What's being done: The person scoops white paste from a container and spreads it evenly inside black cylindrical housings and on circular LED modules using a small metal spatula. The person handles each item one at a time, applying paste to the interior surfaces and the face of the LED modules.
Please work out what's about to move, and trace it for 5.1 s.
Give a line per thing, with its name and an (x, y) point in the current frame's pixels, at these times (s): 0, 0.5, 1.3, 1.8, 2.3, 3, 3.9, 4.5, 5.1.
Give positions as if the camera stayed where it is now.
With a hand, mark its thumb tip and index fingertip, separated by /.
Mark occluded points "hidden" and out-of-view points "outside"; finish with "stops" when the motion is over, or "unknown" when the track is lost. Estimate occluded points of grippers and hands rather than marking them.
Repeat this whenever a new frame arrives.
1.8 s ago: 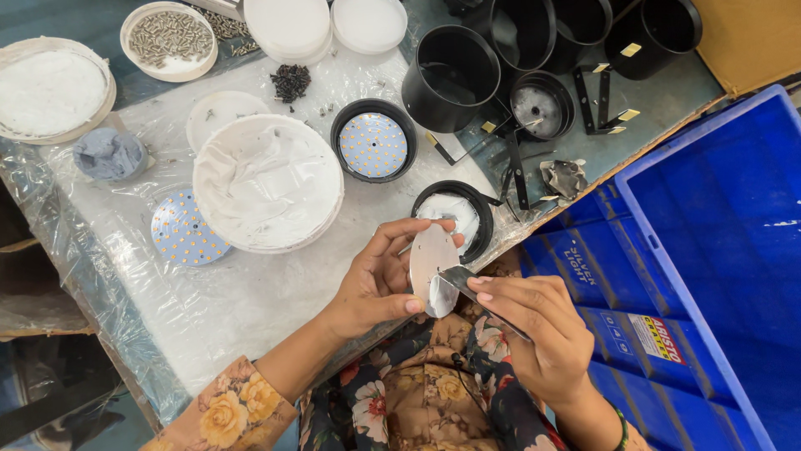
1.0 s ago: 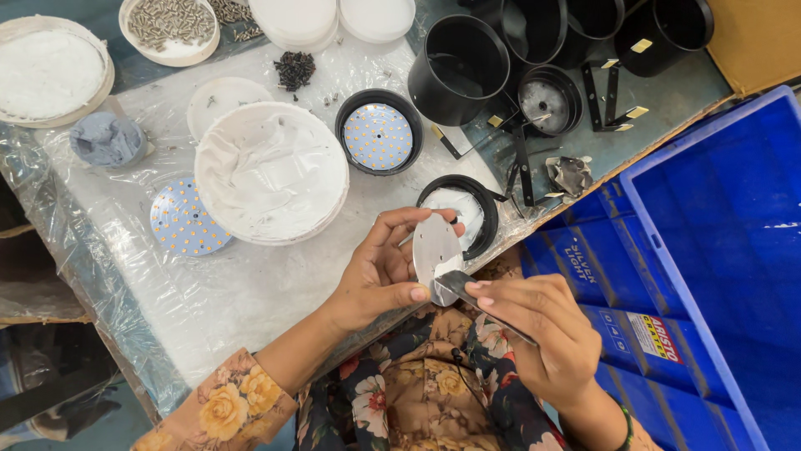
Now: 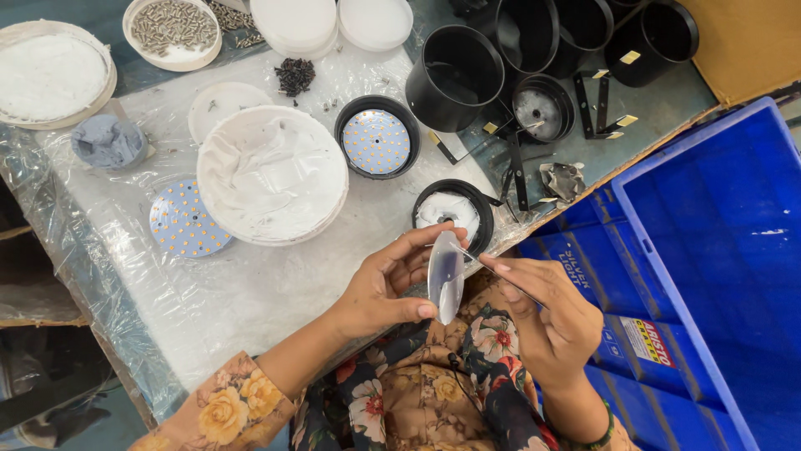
round LED module: (446, 277) (444, 276) (434, 267) (405, 274) (406, 270) (410, 266) (411, 272) (420, 268) (437, 273)
small metal spatula: (498, 272) (479, 270) (496, 269) (444, 306) (435, 307) (470, 317) (457, 333) (511, 320) (504, 276)
left hand: (432, 312)/(449, 227) (434, 313)/(448, 225) (414, 292)/(433, 214) (376, 238)/(444, 244) (373, 235)/(440, 240) (379, 231)/(440, 232) (377, 240)/(441, 233) (388, 272)/(429, 216) (423, 299)/(441, 221)
right hand: (502, 282)/(502, 265) (485, 278)/(482, 264) (515, 289)/(516, 275) (448, 333)/(451, 319) (442, 330)/(433, 316) (474, 329)/(478, 322) (455, 352)/(459, 340) (515, 322)/(521, 314) (513, 283)/(512, 266)

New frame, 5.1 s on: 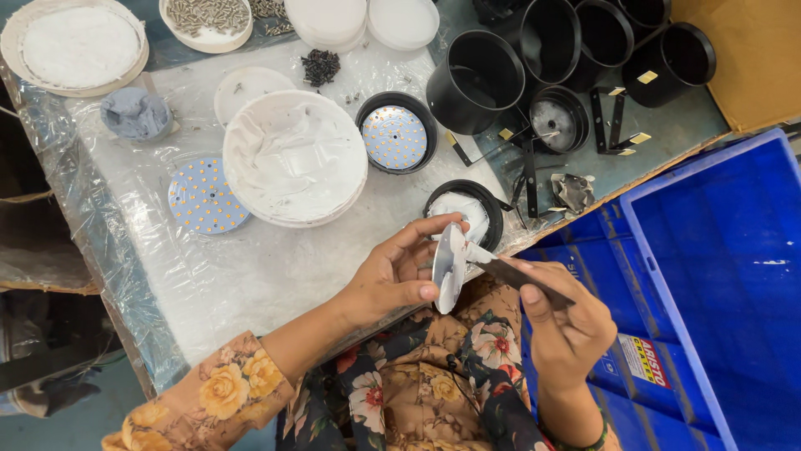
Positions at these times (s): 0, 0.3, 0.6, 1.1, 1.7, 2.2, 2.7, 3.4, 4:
round LED module: (449, 267) (448, 267) (444, 288) (455, 304) (453, 304) (451, 303) (448, 304) (449, 303) (435, 288)
small metal spatula: (516, 276) (511, 275) (408, 200) (243, 143) (255, 176) (271, 176) (307, 153) (386, 130) (541, 165)
left hand: (435, 290)/(456, 217) (438, 293)/(454, 219) (428, 264)/(465, 248) (447, 287)/(481, 272) (447, 286)/(480, 269) (444, 287)/(479, 268) (439, 287)/(474, 268) (442, 282)/(478, 268) (414, 268)/(464, 248)
right hand: (524, 283)/(524, 266) (516, 278)/(518, 258) (435, 201)/(410, 191) (271, 148)/(244, 142) (269, 172)/(251, 164) (297, 164)/(268, 161) (318, 153)/(302, 138) (387, 126)/(380, 115) (561, 171)/(563, 152)

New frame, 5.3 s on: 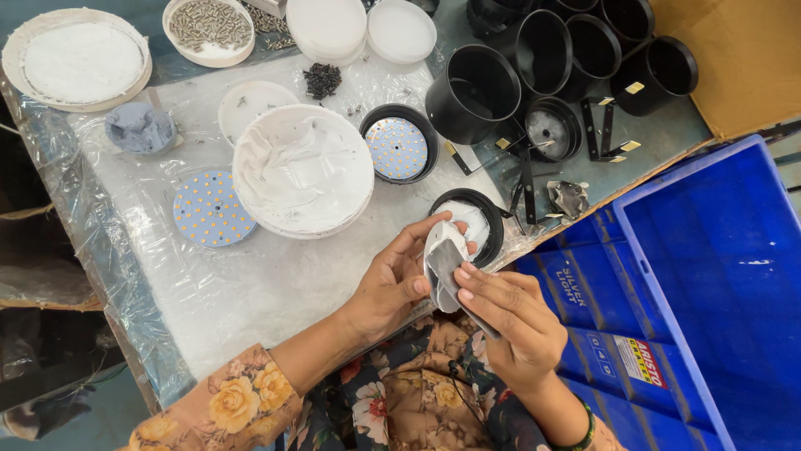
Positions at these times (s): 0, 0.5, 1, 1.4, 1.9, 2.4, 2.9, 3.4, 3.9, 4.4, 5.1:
small metal spatula: (461, 286) (500, 268) (463, 291) (506, 267) (495, 292) (499, 269) (494, 292) (476, 300) (458, 309) (491, 325) (476, 312)
left hand: (423, 284)/(448, 215) (430, 291)/(449, 218) (421, 282)/(442, 211) (432, 295)/(449, 218) (440, 307)/(452, 225) (442, 309)/(456, 228) (439, 306)/(453, 228) (440, 298)/(446, 228) (429, 287)/(445, 223) (422, 278)/(442, 222) (421, 288)/(453, 230)
right hand: (471, 305)/(465, 289) (514, 280)/(515, 266) (479, 306)/(473, 293) (516, 275)/(519, 264) (497, 294)/(503, 284) (506, 273)/(509, 261) (492, 291)/(496, 281) (477, 301)/(483, 291) (463, 322)/(462, 309) (491, 331)/(498, 321) (482, 325)/(484, 311)

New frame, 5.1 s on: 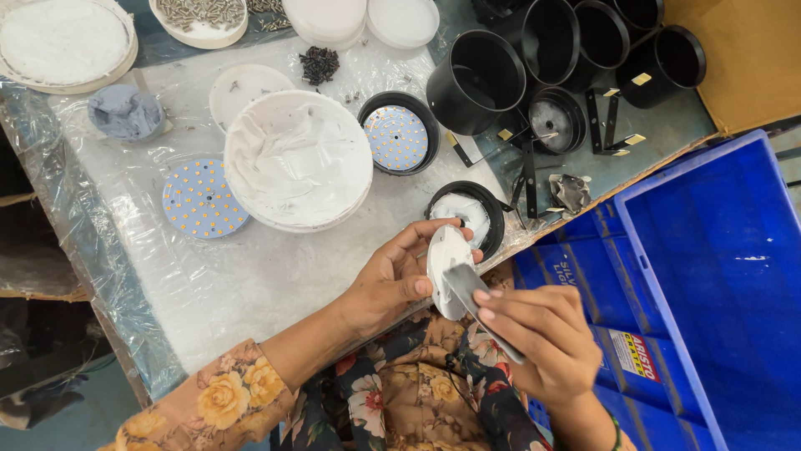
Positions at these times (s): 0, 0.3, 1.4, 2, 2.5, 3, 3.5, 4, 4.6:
round LED module: (451, 271) (451, 271) (444, 267) (445, 261) (456, 272) (459, 267) (492, 266) (506, 228) (517, 233)
small metal spatula: (481, 308) (496, 293) (499, 301) (515, 329) (493, 310) (555, 318) (527, 278) (457, 277) (453, 276)
left hand: (425, 283)/(457, 223) (424, 283)/(457, 222) (419, 271)/(456, 219) (419, 274)/(449, 212) (448, 320)/(450, 223) (437, 297)/(445, 218) (470, 289)/(462, 205) (475, 253)/(496, 192) (494, 281)/(496, 225)
right hand: (487, 321)/(489, 307) (499, 302)/(508, 292) (498, 306)/(508, 297) (513, 329)/(523, 319) (499, 319)/(507, 299) (572, 331)/(584, 322) (539, 284)/(536, 278) (468, 278)/(465, 275) (465, 276)/(461, 271)

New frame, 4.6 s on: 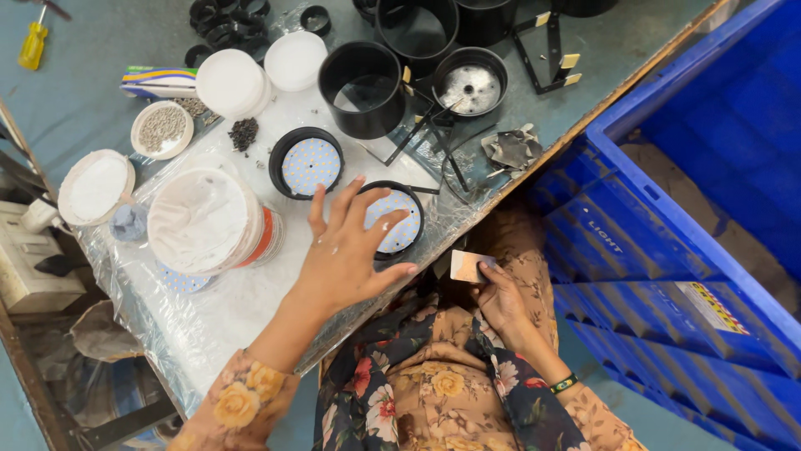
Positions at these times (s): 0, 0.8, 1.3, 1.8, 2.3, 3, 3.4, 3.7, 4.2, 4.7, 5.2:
round LED module: (392, 222) (378, 221) (369, 217) (334, 182) (300, 152) (288, 151) (288, 151) (288, 151) (291, 137) (296, 118) (296, 118)
small metal spatula: (472, 267) (473, 265) (473, 264) (474, 262) (476, 263) (480, 258) (510, 241) (506, 241) (505, 243) (506, 245) (511, 246)
shallow black round housing: (388, 219) (388, 219) (374, 211) (336, 179) (299, 149) (282, 149) (282, 149) (282, 149) (288, 135) (292, 116) (292, 116)
shallow black round housing: (469, 85) (469, 85) (469, 85) (469, 85) (469, 85) (469, 85) (469, 85) (469, 85) (469, 85) (468, 82) (477, 40)
left hand: (416, 269)/(402, 216) (412, 271)/(392, 219) (404, 245)/(366, 177) (381, 198)/(322, 146) (349, 160)/(286, 120) (417, 206)/(402, 164) (420, 206)/(405, 169) (395, 176)/(370, 135) (325, 146)/(313, 100) (482, 135)/(475, 108) (479, 59)/(472, 40)
right hand: (484, 264)/(481, 260) (485, 263)/(481, 259) (486, 263)/(481, 257) (486, 260)/(485, 255) (487, 262)/(485, 256) (493, 258)/(492, 254) (519, 243)/(522, 239) (517, 243)/(521, 238) (515, 245)/(518, 237) (517, 245)/(526, 246) (525, 246)/(528, 241)

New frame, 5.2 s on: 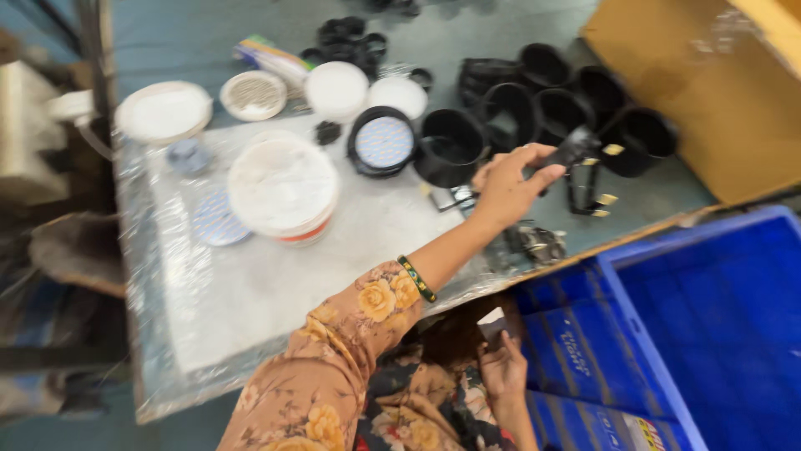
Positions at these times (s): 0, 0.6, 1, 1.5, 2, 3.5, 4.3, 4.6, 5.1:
small metal spatula: (494, 327) (513, 337) (472, 280) (399, 245) (396, 259) (276, 162) (272, 134) (259, 145) (312, 122)
shallow black round housing: (561, 155) (410, 248) (403, 243) (395, 239) (395, 243) stops
left hand: (565, 170)/(561, 154) (406, 297)/(412, 255) (413, 297)/(404, 213) (413, 300)/(393, 215) (409, 299)/(395, 218) stops
right hand: (507, 332)/(510, 328) (524, 343)/(521, 336) (488, 298)/(482, 284) (415, 267)/(398, 240) (410, 274)/(396, 248) (303, 162)/(283, 155) (274, 134)/(274, 127) (268, 146)/(259, 139) (314, 122)/(305, 115)

